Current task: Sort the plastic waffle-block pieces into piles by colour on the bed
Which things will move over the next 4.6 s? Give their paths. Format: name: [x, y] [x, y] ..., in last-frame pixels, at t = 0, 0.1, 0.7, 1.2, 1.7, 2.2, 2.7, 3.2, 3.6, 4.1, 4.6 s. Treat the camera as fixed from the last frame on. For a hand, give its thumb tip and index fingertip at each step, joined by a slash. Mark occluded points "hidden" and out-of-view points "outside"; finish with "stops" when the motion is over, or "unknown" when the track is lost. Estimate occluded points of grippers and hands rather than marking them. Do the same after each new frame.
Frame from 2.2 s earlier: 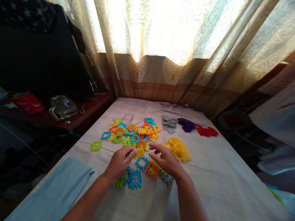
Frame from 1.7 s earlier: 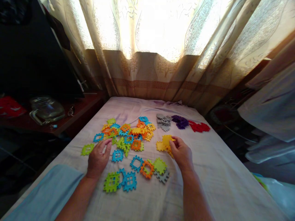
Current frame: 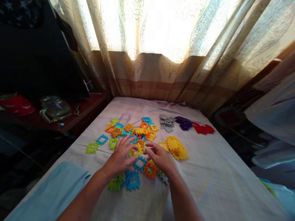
yellow cut-out square block: [139, 149] [143, 149] [174, 147] hidden hidden hidden hidden hidden hidden hidden hidden
yellow triangle block: hidden hidden [110, 126] [111, 126] [139, 145] [177, 151] [183, 159] [186, 163] stops
yellow solid square block: [140, 131] [140, 131] [140, 131] [140, 131] [140, 131] [140, 131] [140, 131] [140, 131] [139, 132] [140, 132] [175, 142]
left hand: [135, 157]/[137, 152] [141, 158]/[143, 150] [104, 132]/[105, 129] [110, 129]/[108, 127] [135, 149]/[136, 140] [140, 151]/[141, 140] [128, 148]/[127, 145] [105, 140]/[109, 141] stops
right hand: [145, 149]/[143, 148] [147, 150]/[146, 146] [178, 146]/[175, 146] [177, 144]/[175, 143] [158, 144]/[156, 142] [178, 145]/[175, 145] [183, 142]/[180, 140] [143, 132]/[140, 128] [138, 135]/[138, 131] [139, 134]/[140, 130] [180, 142]/[183, 141]

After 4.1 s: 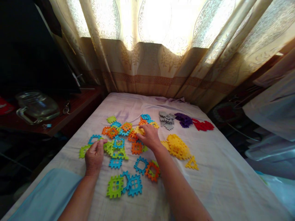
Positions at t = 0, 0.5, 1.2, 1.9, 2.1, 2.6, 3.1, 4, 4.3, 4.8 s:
yellow solid square block: [140, 131] [176, 140] hidden hidden hidden hidden hidden hidden hidden hidden
yellow frame block: hidden hidden hidden hidden [145, 135] [164, 132] [181, 138] hidden hidden hidden
yellow cut-out block: hidden hidden hidden hidden hidden hidden hidden [150, 136] [150, 136] [178, 139]
right hand: [139, 133]/[139, 129] [181, 140]/[184, 139] [192, 149]/[189, 149] [155, 137]/[154, 130] [145, 137]/[143, 132] [166, 132]/[166, 128] [179, 133]/[178, 131] [153, 141]/[150, 137] [153, 140]/[150, 136] [176, 136]/[175, 137]

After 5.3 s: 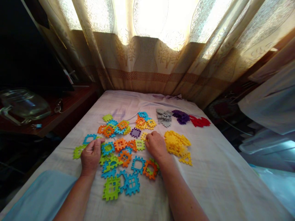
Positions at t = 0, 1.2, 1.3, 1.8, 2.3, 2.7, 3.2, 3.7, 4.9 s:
yellow solid square block: hidden hidden hidden [123, 128] [126, 130] [128, 129] [180, 137] hidden hidden
yellow cut-out block: [151, 124] [151, 124] [151, 124] [151, 124] [151, 124] [151, 124] [151, 124] [151, 124] [156, 132]
left hand: [98, 140]/[103, 141] [98, 140]/[103, 141] [98, 140]/[103, 140] [97, 140]/[101, 138] [105, 141]/[109, 141] stops
right hand: [148, 140]/[147, 140] [138, 130]/[139, 124] [136, 135]/[136, 130] [122, 135]/[124, 130] [130, 131]/[127, 126] [131, 132]/[131, 125] [179, 140]/[184, 135] [153, 133]/[151, 130] [158, 134]/[155, 130]

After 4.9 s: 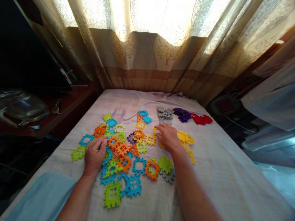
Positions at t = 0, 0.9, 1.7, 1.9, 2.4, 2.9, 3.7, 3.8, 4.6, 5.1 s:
yellow cut-out block: [157, 131] [166, 135] hidden hidden hidden hidden hidden hidden hidden hidden
yellow window block: [150, 140] [150, 140] [180, 134] [181, 135] [182, 136] [182, 136] hidden hidden hidden hidden
yellow frame block: [141, 125] [141, 125] [141, 125] [141, 125] [141, 125] [141, 125] [141, 125] [139, 125] [167, 132] hidden
right hand: [159, 132]/[156, 128] [167, 137]/[162, 135] [178, 137]/[178, 132] [178, 136]/[179, 132] [140, 143]/[140, 139] [150, 134]/[150, 137] [147, 130]/[145, 129] [143, 129]/[141, 128] [171, 129]/[169, 129] [159, 137]/[160, 135]

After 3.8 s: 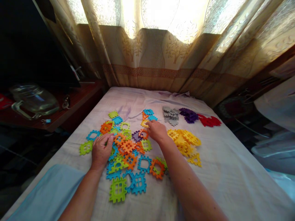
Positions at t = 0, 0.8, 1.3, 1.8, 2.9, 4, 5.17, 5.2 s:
yellow frame block: [145, 123] [173, 132] hidden hidden hidden hidden hidden hidden
blue window block: [138, 183] [138, 183] [138, 183] [138, 183] [138, 183] [138, 183] [142, 160] [143, 160]
green solid square block: [170, 164] [170, 164] [170, 164] [170, 164] [170, 164] [170, 164] [149, 142] [149, 142]
green cut-out square block: [86, 148] [86, 148] [86, 148] [86, 148] [86, 148] [86, 148] [96, 134] [99, 134]
left hand: [112, 137]/[115, 138] [112, 137]/[115, 138] [112, 137]/[114, 137] [112, 137]/[114, 138] [112, 137]/[115, 138] [112, 137]/[114, 136] [103, 130]/[97, 130] [105, 131]/[100, 130]
right hand: [149, 128]/[146, 126] [177, 129]/[175, 129] [165, 137]/[165, 135] [198, 134]/[196, 131] [203, 135]/[206, 131] [163, 158]/[162, 141] [143, 152]/[148, 138] [143, 150]/[148, 137]

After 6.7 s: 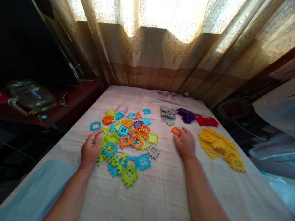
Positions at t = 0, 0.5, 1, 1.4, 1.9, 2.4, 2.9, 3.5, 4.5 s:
orange frame block: [145, 130] [145, 130] [158, 122] [173, 131] [173, 134] [174, 138] hidden hidden hidden
orange cut-out block: hidden hidden hidden [144, 134] [144, 134] [147, 134] [172, 136] [174, 137] hidden
orange frame block: hidden hidden hidden hidden hidden [136, 133] [136, 133] [136, 133] [172, 129]
right hand: [176, 135]/[177, 130] [150, 132]/[149, 130] [156, 129]/[155, 128] [174, 134]/[174, 134] [163, 132]/[163, 131] [149, 136]/[148, 133] [176, 137]/[176, 134] [149, 134]/[145, 130] [173, 133]/[171, 132]

